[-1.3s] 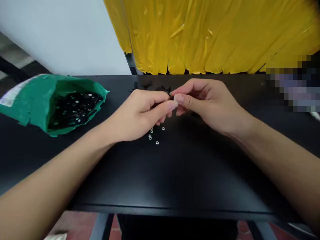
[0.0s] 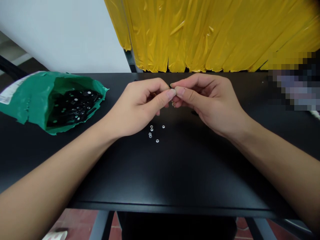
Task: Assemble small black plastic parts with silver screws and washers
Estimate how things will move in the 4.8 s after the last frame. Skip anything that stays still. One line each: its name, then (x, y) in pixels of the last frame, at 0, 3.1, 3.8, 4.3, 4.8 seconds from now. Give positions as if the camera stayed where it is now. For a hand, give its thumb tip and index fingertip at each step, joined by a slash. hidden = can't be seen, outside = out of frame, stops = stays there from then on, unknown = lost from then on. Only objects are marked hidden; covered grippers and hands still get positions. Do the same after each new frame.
small black plastic part with washer: hidden (146, 60) (147, 68) (149, 68) (174, 93)
left hand: (181, 94)/(170, 107) (145, 65)/(153, 57) (145, 72)/(156, 66) (149, 74)/(159, 67) (169, 94)/(178, 95)
right hand: (175, 92)/(174, 93) (164, 140)/(165, 148) (158, 110)/(144, 112) (167, 100)/(160, 106) (179, 87)/(176, 84)

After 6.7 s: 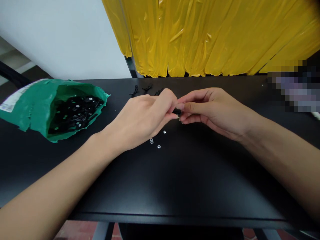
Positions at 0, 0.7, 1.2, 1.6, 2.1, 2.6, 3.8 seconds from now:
small black plastic part with washer: (177, 112) (180, 112) (179, 110) (181, 109) (179, 104) (178, 106) (178, 107)
left hand: (175, 115)/(170, 113) (177, 111)/(171, 113) (180, 113)/(170, 109) (180, 109)/(174, 108) (176, 106)/(173, 99) (178, 106)/(170, 109) (178, 109)/(164, 108)
right hand: (174, 108)/(175, 107) (172, 107)/(178, 107) (178, 104)/(178, 105) (177, 103)/(179, 104) (178, 99)/(182, 102) (178, 101)/(179, 102) (176, 100)/(178, 105)

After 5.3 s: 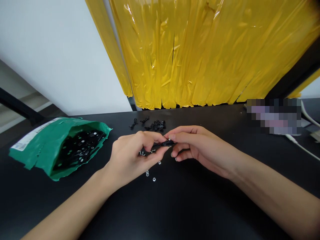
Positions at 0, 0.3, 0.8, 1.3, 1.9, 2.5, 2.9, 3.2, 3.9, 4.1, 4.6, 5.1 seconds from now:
left hand: (167, 148)/(147, 155) (167, 148)/(148, 148) (173, 148)/(148, 141) (172, 147)/(148, 141) (170, 142)/(145, 138) (171, 149)/(156, 138) (167, 148)/(163, 144) (166, 146)/(168, 142) (162, 147)/(162, 143) (159, 147)/(161, 146) (162, 144)/(163, 143) (160, 143)/(164, 142)
right hand: (166, 137)/(164, 140) (166, 141)/(173, 144) (169, 138)/(170, 146) (166, 142)/(171, 145) (168, 135)/(169, 141) (165, 137)/(167, 143) (166, 136)/(165, 143) (166, 135)/(166, 142) (167, 140)/(164, 141) (172, 138)/(165, 139) (161, 139)/(166, 142) (166, 133)/(164, 143)

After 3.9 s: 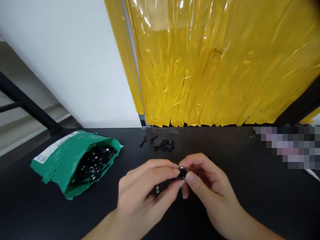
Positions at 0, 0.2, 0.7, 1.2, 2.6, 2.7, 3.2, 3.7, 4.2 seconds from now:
small black plastic part with washer: (182, 173) (182, 174) (181, 174) (181, 170) (178, 168) (178, 167) (178, 168) (176, 165) (176, 165)
left hand: (177, 177)/(180, 177) (174, 177)/(179, 180) (178, 174)/(180, 176) (175, 171)/(180, 174) (174, 170)/(175, 169) (176, 170)/(176, 170) (176, 173)/(179, 172) (170, 171)/(173, 166) (172, 171)/(173, 166)
right hand: (184, 173)/(180, 172) (188, 171)/(181, 170) (177, 169)/(180, 170) (181, 163)/(178, 172) (181, 168)/(180, 166) (182, 168)/(180, 166) (183, 171)/(181, 165) (179, 170)/(179, 168) (178, 166)/(175, 171)

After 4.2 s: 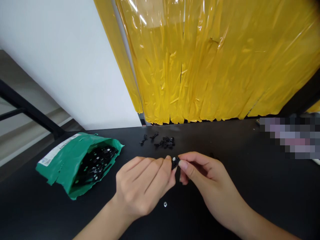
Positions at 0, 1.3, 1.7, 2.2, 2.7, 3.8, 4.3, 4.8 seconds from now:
small black plastic part with washer: (175, 161) (178, 162) (180, 165) (181, 165) (183, 164) (184, 170) (179, 164) (177, 163)
left hand: (172, 168)/(172, 162) (175, 168)/(175, 163) (176, 173)/(176, 164) (175, 173)/(177, 165) (174, 175)/(177, 162) (180, 172)/(183, 170) (182, 171)/(177, 165) (180, 160)/(175, 162)
right hand: (177, 162)/(175, 167) (183, 162)/(178, 168) (183, 163)/(180, 166) (185, 161)/(177, 166) (185, 164)/(179, 162) (193, 169)/(179, 167) (183, 167)/(173, 163) (182, 159)/(174, 159)

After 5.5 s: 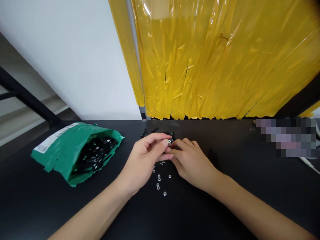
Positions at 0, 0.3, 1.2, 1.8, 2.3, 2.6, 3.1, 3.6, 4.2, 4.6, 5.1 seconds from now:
small black plastic part with washer: (170, 141) (173, 145) (176, 149) (183, 158) (182, 157) (181, 157) (181, 156) (181, 156) (179, 153) (181, 156) (187, 163)
left hand: (171, 139)/(172, 138) (176, 142)/(176, 143) (177, 151)/(174, 153) (187, 162)/(182, 162) (188, 162)/(183, 163) (187, 161)/(182, 163) (186, 161)/(182, 162) (184, 159)/(181, 162) (180, 150)/(176, 154) (179, 154)/(177, 157) (183, 161)/(178, 164)
right hand: (173, 156)/(167, 157) (174, 153)/(170, 157) (178, 147)/(175, 147) (178, 151)/(178, 149) (179, 151)/(179, 149) (180, 149)/(179, 148) (181, 149)/(179, 147) (182, 151)/(180, 148) (184, 150)/(185, 142) (184, 157)/(187, 148) (190, 160)/(188, 162)

